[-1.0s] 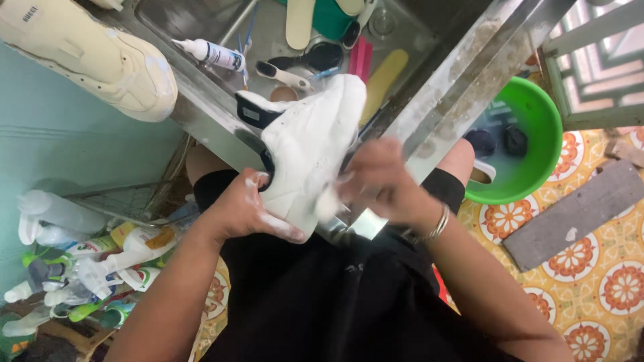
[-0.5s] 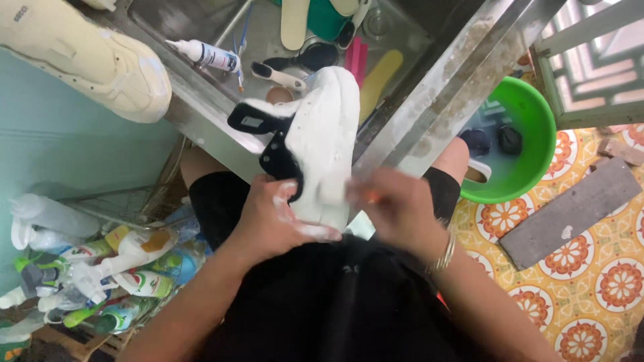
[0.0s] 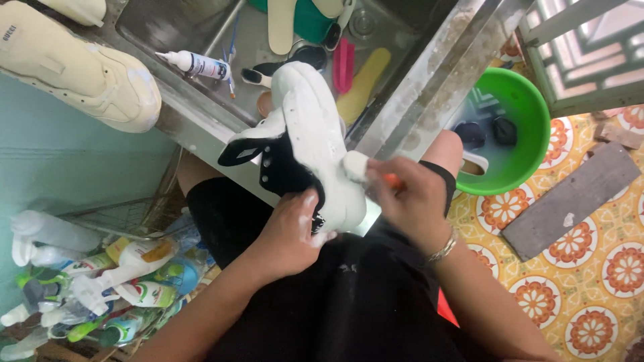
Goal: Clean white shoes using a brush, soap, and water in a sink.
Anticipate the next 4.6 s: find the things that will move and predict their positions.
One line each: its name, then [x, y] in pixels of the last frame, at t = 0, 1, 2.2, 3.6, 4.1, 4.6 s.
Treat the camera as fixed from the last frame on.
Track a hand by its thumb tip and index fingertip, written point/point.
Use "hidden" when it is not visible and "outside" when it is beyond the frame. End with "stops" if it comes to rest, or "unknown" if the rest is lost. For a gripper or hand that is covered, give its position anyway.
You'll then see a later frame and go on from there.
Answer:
white sneaker with black NY logo: [305, 151] [298, 146] [326, 147] [308, 125] [300, 116] [305, 128]
white scrub brush with orange handle: [374, 174] [355, 213] [370, 192] [384, 140] [329, 165] [379, 125]
left hand: [334, 232]/[317, 208] [338, 224]/[325, 204] [369, 182]/[351, 168] [264, 128]/[285, 119] [264, 133]/[252, 102] [274, 145]/[256, 111]
right hand: [364, 186]/[365, 183] [361, 202]/[367, 203] [385, 174]/[394, 187] [371, 142]/[371, 139] [345, 151]/[341, 160] [369, 126]/[368, 126]

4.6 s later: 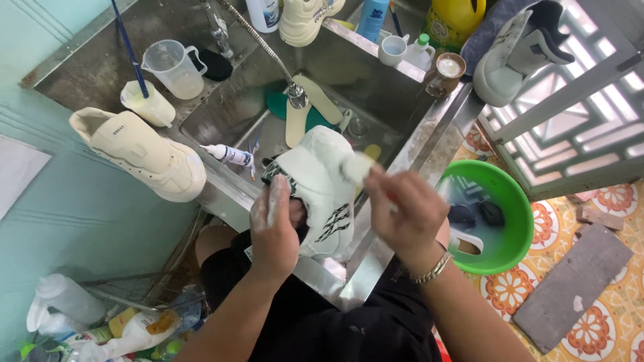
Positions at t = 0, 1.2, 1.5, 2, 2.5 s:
white sneaker with black NY logo: [316, 189] [270, 187] [259, 218] [260, 226] [272, 236]
white scrub brush with orange handle: [372, 180] [388, 179] [336, 192] [341, 171] [314, 223]
left hand: [292, 203]/[280, 177] [283, 205]/[274, 190] [248, 224]/[242, 210] [257, 233]/[271, 225] [316, 249]/[322, 241]
right hand: [365, 181]/[365, 181] [382, 185]/[384, 180] [336, 195]/[335, 191] [347, 183]/[339, 169] [319, 222]/[324, 212]

